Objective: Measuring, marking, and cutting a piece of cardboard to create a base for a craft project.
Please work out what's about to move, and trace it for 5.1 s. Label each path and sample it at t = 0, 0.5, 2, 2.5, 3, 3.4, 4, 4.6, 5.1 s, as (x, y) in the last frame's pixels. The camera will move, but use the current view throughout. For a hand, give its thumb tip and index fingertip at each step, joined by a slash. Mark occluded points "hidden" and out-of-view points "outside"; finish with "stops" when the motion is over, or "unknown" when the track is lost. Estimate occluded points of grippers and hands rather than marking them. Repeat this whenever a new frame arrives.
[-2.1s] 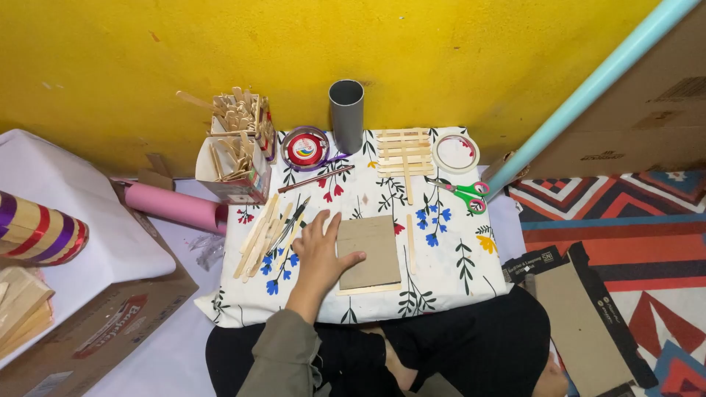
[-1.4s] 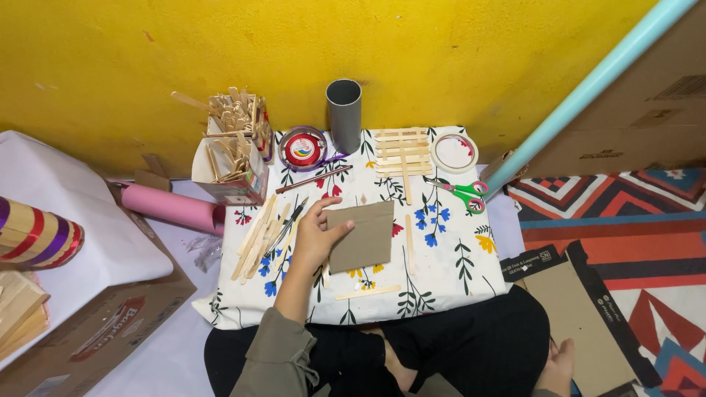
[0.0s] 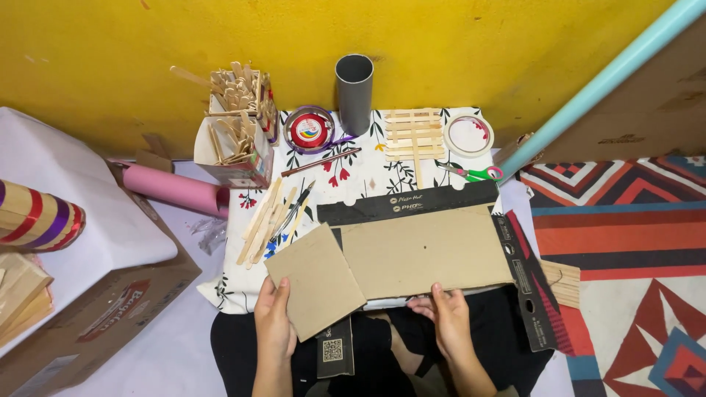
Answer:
small brown cardboard square: (316, 281) (398, 335) (380, 266) (396, 269) (394, 268) stops
flattened pizza box with black edges: (425, 251) (424, 256) (420, 259) (414, 264) stops
left hand: (284, 283)/(289, 268) (373, 329)/(369, 315) (332, 316)/(333, 302) (324, 319)/(323, 303) (371, 340)/(377, 332) (370, 308)/(381, 308) (391, 384)/(406, 373) (389, 298)/(380, 243) (388, 313)/(379, 245)
right hand: (438, 286)/(434, 289) (422, 344)/(421, 303) (393, 263)/(404, 243) (407, 266)/(420, 248) (406, 262)/(422, 244) (402, 270)/(417, 243) (406, 307)/(404, 267) stops

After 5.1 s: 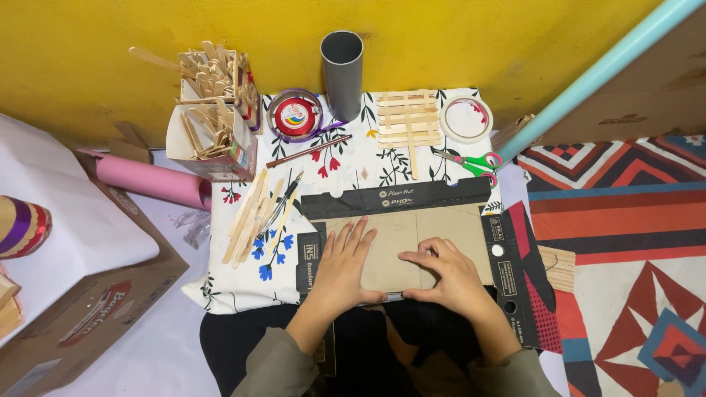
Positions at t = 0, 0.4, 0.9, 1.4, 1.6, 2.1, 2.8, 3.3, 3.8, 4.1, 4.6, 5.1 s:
black pen: (284, 196) (284, 196) (284, 196) (284, 196) (284, 196) (322, 164) (470, 230) (468, 228) (461, 216) (460, 219) (458, 219) (457, 226)
left hand: (384, 302)/(373, 232) (385, 299)/(373, 231) (383, 300)/(383, 236) (385, 296)/(386, 235) (387, 295)/(378, 240) (385, 292)/(384, 240) (383, 293)/(394, 241) (401, 279)/(397, 243) (403, 281)/(409, 226) stops
right hand: (402, 297)/(404, 258) (408, 298)/(405, 257) (408, 296)/(405, 256) (409, 256)/(401, 240) (323, 202)/(306, 196) (323, 162)/(322, 149) (443, 209)/(439, 214) (438, 206)/(436, 215) (424, 199)/(430, 212) (424, 196)/(430, 213) (420, 198)/(428, 213) (419, 205)/(426, 222)

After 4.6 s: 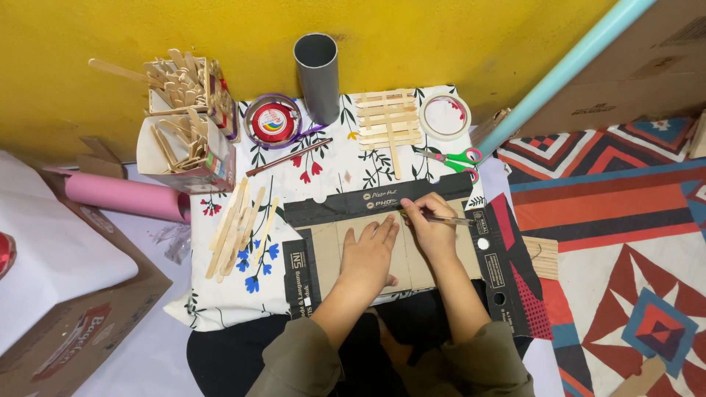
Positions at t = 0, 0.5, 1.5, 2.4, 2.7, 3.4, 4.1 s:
black pen: (440, 219) (440, 227) (461, 305) (431, 246) (427, 248) (369, 214) (363, 209)
left hand: (394, 285)/(395, 227) (393, 286)/(394, 227) (390, 286)/(393, 226) (387, 285)/(381, 239) (349, 314)/(347, 263) (360, 304)/(356, 270) (366, 308)/(359, 269)
right hand: (402, 201)/(410, 216) (402, 208)/(410, 225) (423, 287)/(428, 303) (405, 218)/(413, 224) (399, 220)/(408, 227) (331, 212)/(346, 223) (328, 202)/(346, 216)

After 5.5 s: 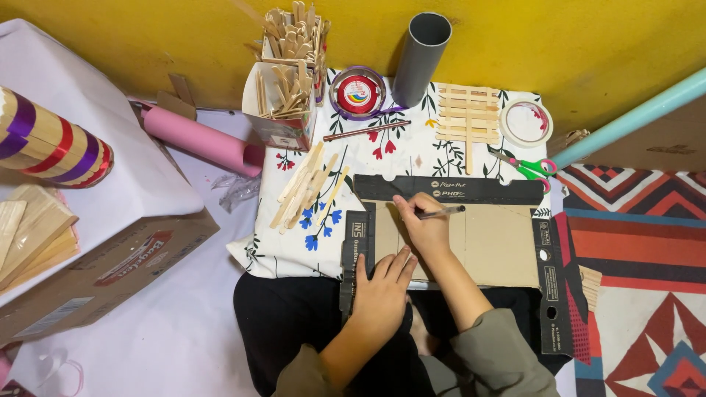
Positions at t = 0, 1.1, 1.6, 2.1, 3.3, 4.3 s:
small brown cardboard square: (431, 243) (431, 243) (431, 243) (431, 243) (426, 252) (441, 316)
black pen: (434, 213) (431, 223) (433, 251) (434, 280) (461, 253) (485, 290)
left hand: (407, 295)/(411, 256) (389, 211)/(391, 198) (403, 216)/(393, 199) (404, 217)/(392, 199) (393, 270)/(388, 250) (406, 339)/(403, 321)
right hand: (397, 200)/(410, 219) (392, 207)/(405, 228) (392, 233)/(404, 254) (389, 260)/(404, 282) (449, 263)/(459, 246) (468, 301)/(473, 315)

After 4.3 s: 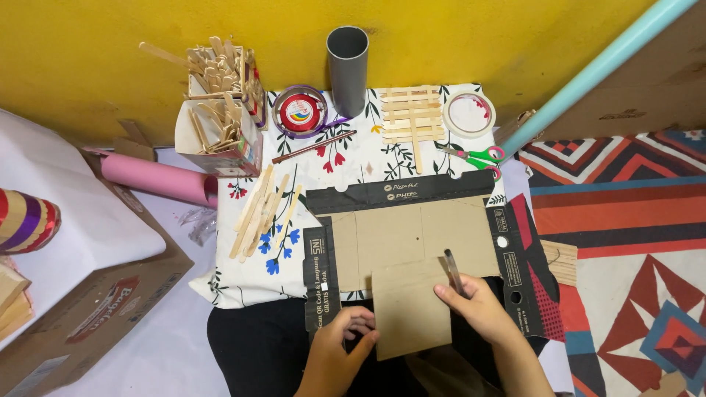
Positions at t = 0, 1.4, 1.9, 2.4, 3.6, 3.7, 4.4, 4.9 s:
small brown cardboard square: (410, 309) (389, 244) stops
black pen: (455, 276) (427, 234) (427, 232) (427, 233) (428, 231) (429, 231) (428, 188) (388, 185)
left hand: (377, 337)/(373, 320) (364, 281)/(363, 260) (354, 275)/(364, 261) (358, 275)/(364, 259) (386, 277)/(385, 240) stops
right hand: (440, 289)/(447, 302) (422, 259)/(427, 236) (423, 256)/(426, 235) (422, 257)/(427, 236) (423, 259)/(427, 239) (423, 260)/(427, 238) (406, 179)/(397, 196) (349, 199)/(367, 203)

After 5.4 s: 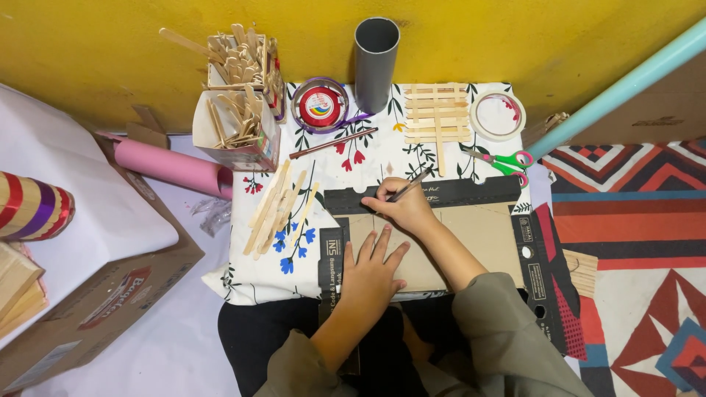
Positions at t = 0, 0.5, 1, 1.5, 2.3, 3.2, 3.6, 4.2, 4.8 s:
small brown cardboard square: (409, 251) (409, 251) (409, 251) (409, 251) (409, 251) (409, 251) (409, 251) (409, 252) (342, 163)
black pen: (407, 189) (411, 190) (452, 184) (471, 181) (477, 179) (619, 229) (589, 310) (573, 309) outside
left hand: (404, 283)/(407, 244) (404, 283)/(405, 244) (404, 283)/(406, 244) (406, 283)/(408, 244) (405, 282)/(407, 244) (398, 293)/(403, 249) (413, 296)/(410, 257) (412, 246)/(405, 214) (322, 184)/(310, 164)
right hand: (366, 202)/(385, 208) (376, 202)/(394, 207) (411, 200)/(430, 204) (430, 196)/(444, 202) (434, 194)/(448, 201) (588, 223)/(587, 223) (580, 313)/(578, 333) (560, 322)/(563, 321) (678, 238)/(692, 225)

